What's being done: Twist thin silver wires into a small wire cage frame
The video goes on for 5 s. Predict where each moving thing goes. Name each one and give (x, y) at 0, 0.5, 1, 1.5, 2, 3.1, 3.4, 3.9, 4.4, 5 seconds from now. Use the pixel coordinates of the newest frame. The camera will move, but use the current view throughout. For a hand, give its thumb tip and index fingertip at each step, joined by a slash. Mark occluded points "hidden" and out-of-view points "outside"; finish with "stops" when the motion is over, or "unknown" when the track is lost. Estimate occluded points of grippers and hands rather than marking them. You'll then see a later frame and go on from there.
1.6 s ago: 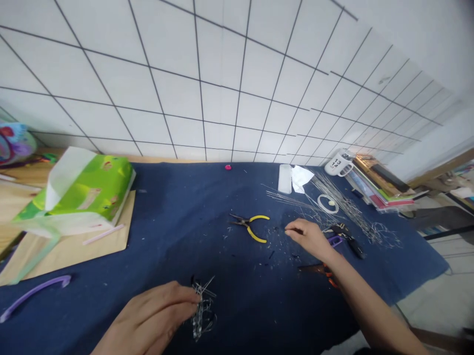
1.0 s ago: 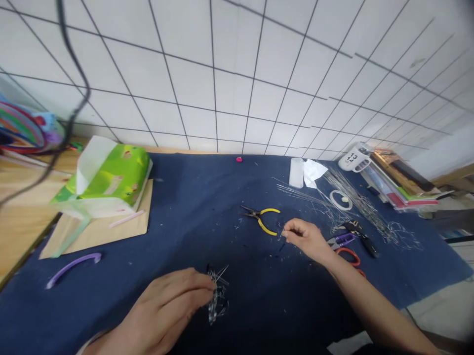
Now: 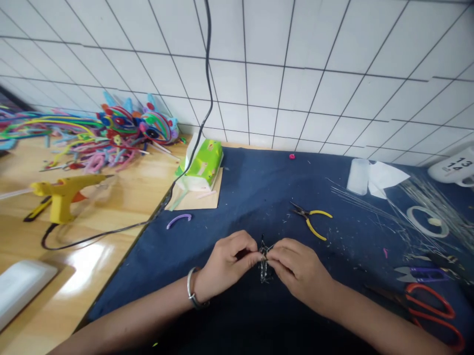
small silver wire cage frame: (264, 262) (265, 263) (266, 265) (266, 260) (265, 268) (271, 267) (271, 268) (271, 266) (273, 276) (261, 279)
left hand: (259, 254)/(255, 258) (264, 257)/(260, 261) (263, 258)/(266, 263) (259, 269)/(262, 272) (253, 256)/(256, 261) (261, 257)/(261, 264) (261, 259)/(263, 264) (260, 261)/(266, 267) (264, 264)/(268, 272) (269, 269)/(270, 263)
right hand: (273, 260)/(267, 264) (274, 260)/(267, 264) (277, 262)/(270, 268) (276, 262)/(269, 269) (278, 259)/(273, 266) (277, 261)/(267, 259) (276, 260)/(270, 258) (282, 262)/(274, 264) (278, 264)/(270, 269) (282, 257)/(279, 261)

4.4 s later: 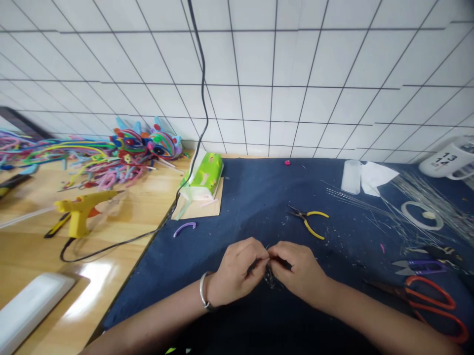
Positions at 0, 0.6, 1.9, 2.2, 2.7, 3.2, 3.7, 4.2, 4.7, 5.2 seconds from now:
small silver wire cage frame: (270, 270) (260, 273) (268, 268) (267, 270) (267, 268) (269, 261) (269, 265) (269, 260) stops
left hand: (262, 260)/(265, 266) (267, 264)/(268, 259) (266, 252)/(264, 259) (267, 256)/(262, 255) (260, 254)/(266, 259) (261, 255)/(261, 259) (265, 258)/(264, 263) (264, 256)/(257, 254) (270, 263)/(264, 264) (266, 256)/(261, 255)
right hand: (275, 260)/(268, 265) (278, 252)/(275, 255) (278, 258)/(278, 266) (276, 263)/(276, 269) (273, 260)/(275, 269) (279, 254)/(272, 252) (278, 261)/(273, 263) (278, 262)/(275, 264) (277, 263)/(272, 262) (281, 254)/(278, 262)

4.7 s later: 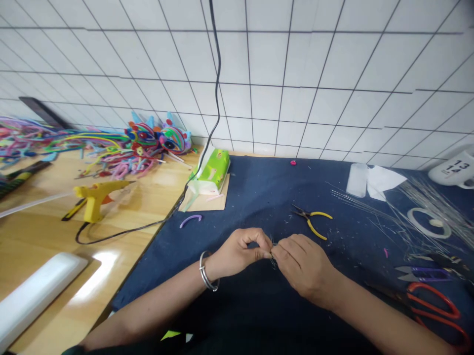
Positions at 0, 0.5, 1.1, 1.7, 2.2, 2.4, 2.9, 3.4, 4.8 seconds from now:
small silver wire cage frame: (273, 254) (275, 255) (280, 262) (274, 264) (282, 246) (285, 244) (280, 248) (280, 243) (283, 240)
left hand: (273, 256)/(267, 257) (269, 250)/(265, 249) (269, 268)/(266, 279) (273, 283)/(275, 281) (277, 245)/(284, 249) (277, 251)/(284, 247) (285, 264)/(287, 261) (279, 258)/(278, 253) (281, 242)/(279, 242)
right hand: (280, 258)/(275, 256) (284, 249)/(281, 256) (289, 239)/(286, 244) (290, 273)/(286, 280) (295, 252)/(291, 259) (294, 246)/(290, 250) (294, 248)/(289, 251) (294, 243)/(289, 245) (297, 234)/(291, 235)

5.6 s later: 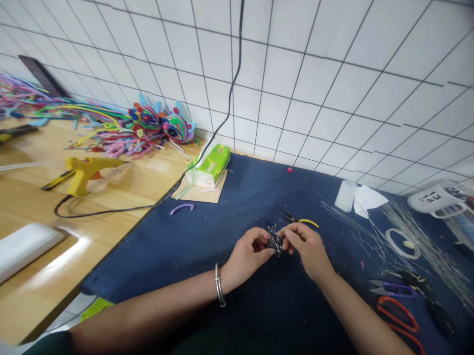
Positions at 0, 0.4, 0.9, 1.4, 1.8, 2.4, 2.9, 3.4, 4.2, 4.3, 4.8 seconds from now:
small silver wire cage frame: (275, 242) (278, 241) (279, 238) (279, 234) (280, 233) (276, 236) (275, 237) (274, 234) (277, 233) (277, 232) (281, 229)
left hand: (272, 251)/(269, 242) (276, 251)/(272, 243) (268, 244)/(271, 241) (265, 245)/(276, 246) (273, 254)/(278, 243) (271, 248)/(269, 234) (269, 237)/(263, 238) (274, 248)/(268, 244) (262, 241)/(271, 241) (263, 241)/(272, 239) (278, 241)/(280, 232)

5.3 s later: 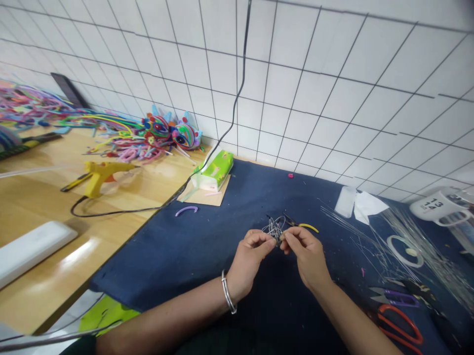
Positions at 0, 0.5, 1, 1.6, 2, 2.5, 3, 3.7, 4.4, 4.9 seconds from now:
small silver wire cage frame: (276, 230) (274, 233) (270, 231) (261, 228) (256, 218) (257, 220) (262, 226) (262, 228) (263, 229) (264, 231)
left hand: (274, 241)/(274, 245) (274, 237)/(274, 243) (266, 237)/(269, 240) (253, 228)/(256, 229) (248, 220)/(251, 219) (248, 220)/(251, 221) (257, 225)/(259, 226) (258, 226)/(264, 226) (259, 229)/(263, 230) (258, 231)/(262, 232)
right hand: (288, 235)/(284, 237) (286, 235)/(282, 237) (281, 243)/(274, 234) (288, 241)/(283, 241) (283, 246)/(276, 247) (279, 244)/(277, 248) (271, 231)/(267, 233) (269, 230)/(267, 234) (268, 232)/(266, 236) (271, 233)/(269, 236)

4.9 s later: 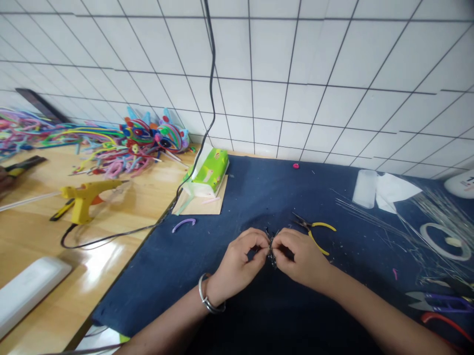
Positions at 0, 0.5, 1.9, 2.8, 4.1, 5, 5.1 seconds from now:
small silver wire cage frame: (271, 249) (272, 249) (267, 262) (267, 261) (265, 269) (264, 266) (264, 265)
left hand: (264, 250)/(269, 253) (259, 253)/(266, 256) (263, 249)/(261, 254) (265, 242)/(262, 242) (267, 246)/(264, 241) (262, 244)/(258, 238) (258, 242)/(253, 235)
right hand: (281, 249)/(278, 254) (281, 251)/(279, 256) (282, 254)/(280, 260) (285, 257)/(280, 256) (280, 264)/(266, 265) (279, 267)/(273, 270) (280, 266)/(275, 269)

